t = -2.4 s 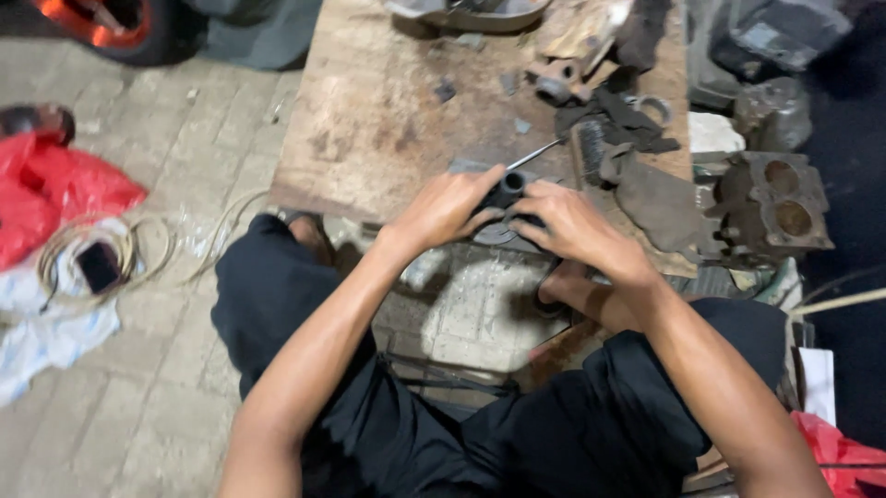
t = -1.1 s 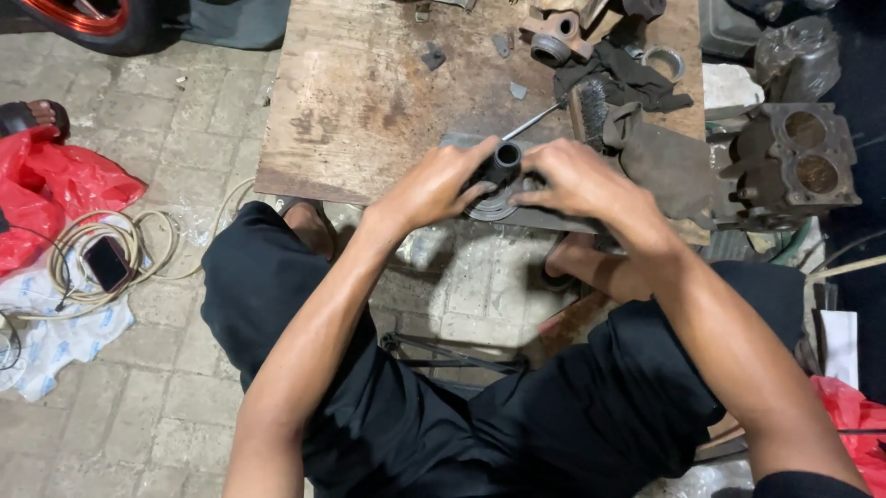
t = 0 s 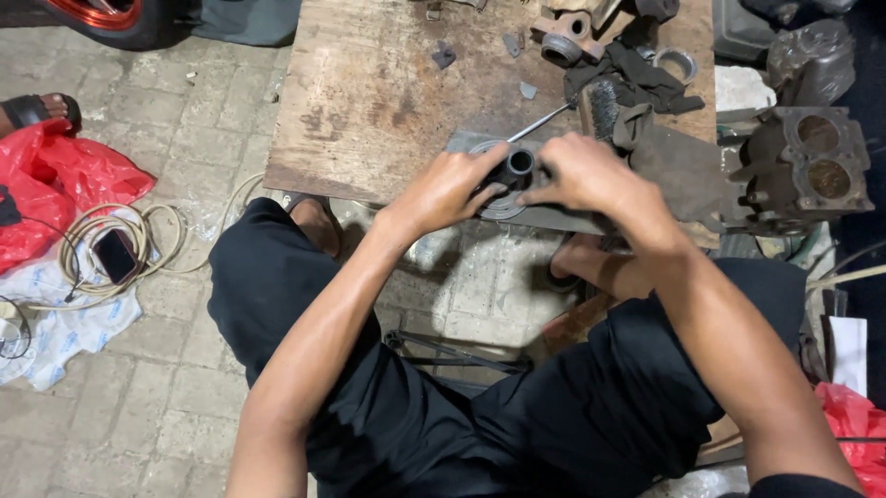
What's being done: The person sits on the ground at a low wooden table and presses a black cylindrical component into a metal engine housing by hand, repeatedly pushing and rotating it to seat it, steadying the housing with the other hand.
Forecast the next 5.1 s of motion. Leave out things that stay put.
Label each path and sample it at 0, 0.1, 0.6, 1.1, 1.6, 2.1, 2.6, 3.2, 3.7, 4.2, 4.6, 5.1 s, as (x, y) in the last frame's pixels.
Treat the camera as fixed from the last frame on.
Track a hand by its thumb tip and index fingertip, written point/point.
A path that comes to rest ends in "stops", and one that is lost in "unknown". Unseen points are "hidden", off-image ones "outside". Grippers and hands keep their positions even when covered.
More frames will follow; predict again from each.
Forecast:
black cylindrical pipe component: (518, 166) (519, 164) (518, 169) (518, 172) (518, 172) (514, 171) (518, 173) (521, 180) stops
left hand: (497, 190)/(513, 149) (496, 190)/(512, 147) (494, 192)/(512, 150) (492, 194)/(509, 156) (493, 196)/(507, 161) (492, 194)/(506, 160) (492, 195)/(508, 160) (493, 195)/(510, 166) stops
right hand: (528, 205)/(545, 185) (529, 207)/(545, 186) (514, 208)/(527, 191) (513, 207)/(526, 190) (519, 208)/(531, 186) (529, 203)/(540, 183) (534, 203)/(540, 184) (518, 211)/(534, 187) (519, 209)/(532, 189) (532, 206)/(541, 185) stops

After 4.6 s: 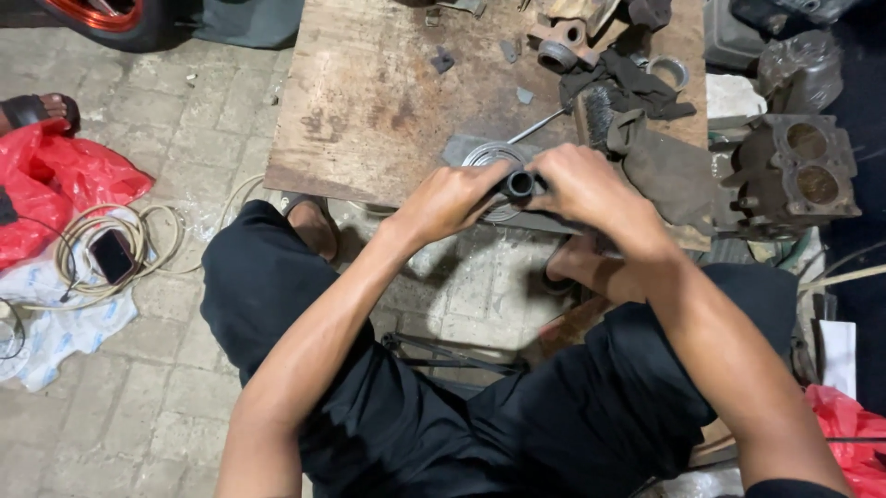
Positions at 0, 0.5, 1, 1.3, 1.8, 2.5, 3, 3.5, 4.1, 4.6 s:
right hand: (535, 209)/(540, 187) (528, 210)/(543, 190) (515, 213)/(537, 193) (522, 211)/(544, 188) (524, 210)/(534, 188) (530, 209)/(546, 193) (524, 206)/(535, 188) (507, 210)/(520, 194) (519, 203)/(530, 190) (526, 206)/(537, 194)

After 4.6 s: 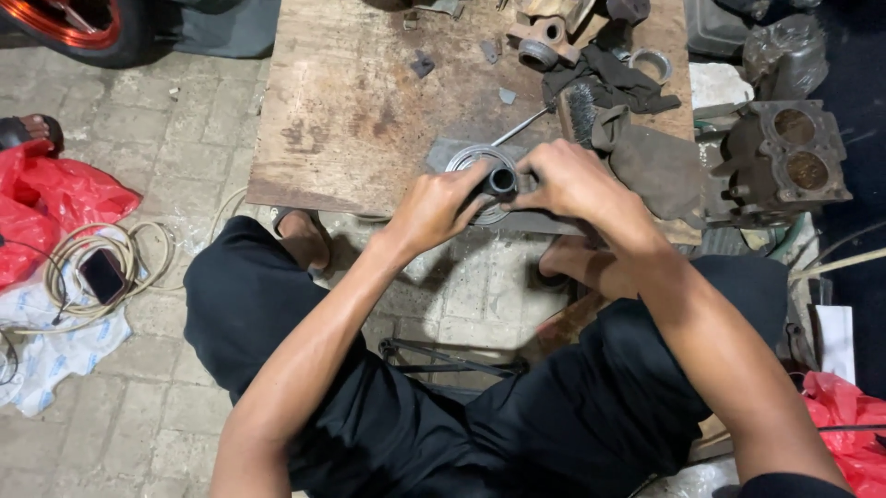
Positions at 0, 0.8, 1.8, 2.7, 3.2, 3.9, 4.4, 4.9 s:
right hand: (515, 209)/(526, 196) (514, 211)/(529, 189) (501, 213)/(508, 193) (496, 214)/(515, 196) stops

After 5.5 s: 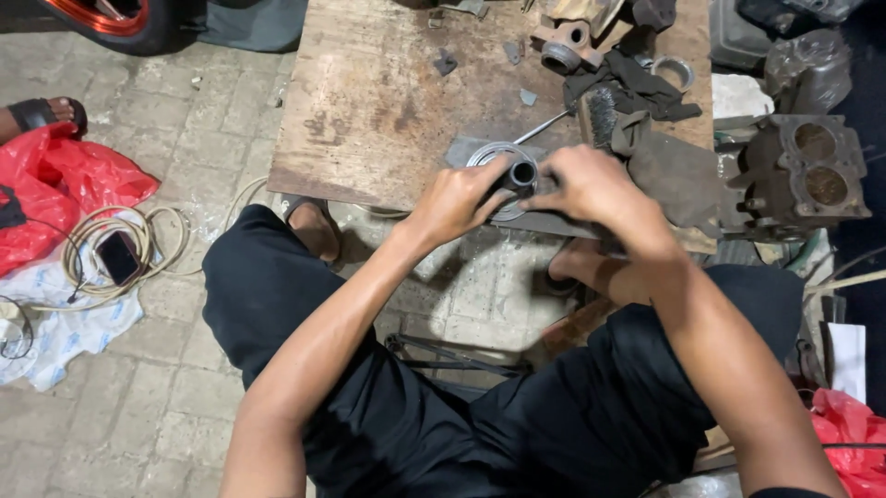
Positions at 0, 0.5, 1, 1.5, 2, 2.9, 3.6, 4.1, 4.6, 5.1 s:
left hand: (500, 194)/(508, 164) (499, 194)/(505, 163) (503, 191)/(509, 158) (503, 189)/(512, 149) (506, 193)/(509, 160) (503, 197)/(510, 169) (503, 195)/(509, 165) (510, 197)/(515, 170) (512, 198)/(520, 165) (507, 197)/(524, 155)
right hand: (530, 209)/(546, 190) (528, 206)/(545, 186) (520, 210)/(545, 193) (515, 211)/(539, 192) (510, 211)/(535, 193) (516, 212)/(531, 191) (531, 209)/(543, 193) (521, 210)/(532, 199) (525, 219)/(544, 204) (534, 213)/(561, 196)

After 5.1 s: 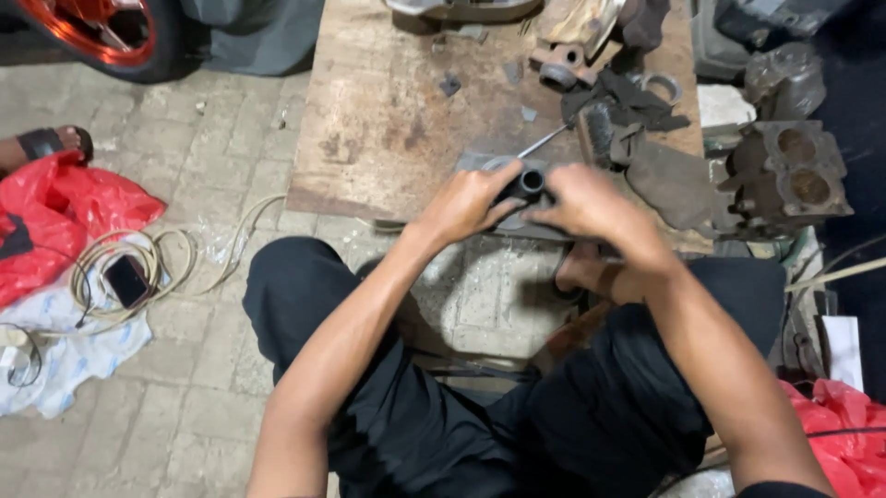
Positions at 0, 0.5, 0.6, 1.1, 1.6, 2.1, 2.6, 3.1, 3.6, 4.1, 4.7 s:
black cylindrical pipe component: (529, 184) (524, 190) (525, 188) (516, 187) (510, 206) (516, 189) (523, 154) (517, 158) stops
left hand: (508, 205)/(522, 165) (504, 212)/(514, 179) (507, 210)/(515, 175) (493, 209)/(510, 177) (487, 224)/(495, 198) (494, 214)/(498, 184) (510, 175)/(514, 140) (512, 177)/(511, 145) (502, 178)/(508, 151) stops
right hand: (533, 219)/(558, 202) (555, 192)/(562, 187) (550, 200)/(557, 191) (520, 240)/(542, 219) (547, 216)/(535, 193) (523, 215)/(527, 198) (535, 183)/(536, 171) (521, 196)/(546, 184) (523, 190)/(535, 176) (540, 186)/(541, 181) (529, 187)/(531, 180)

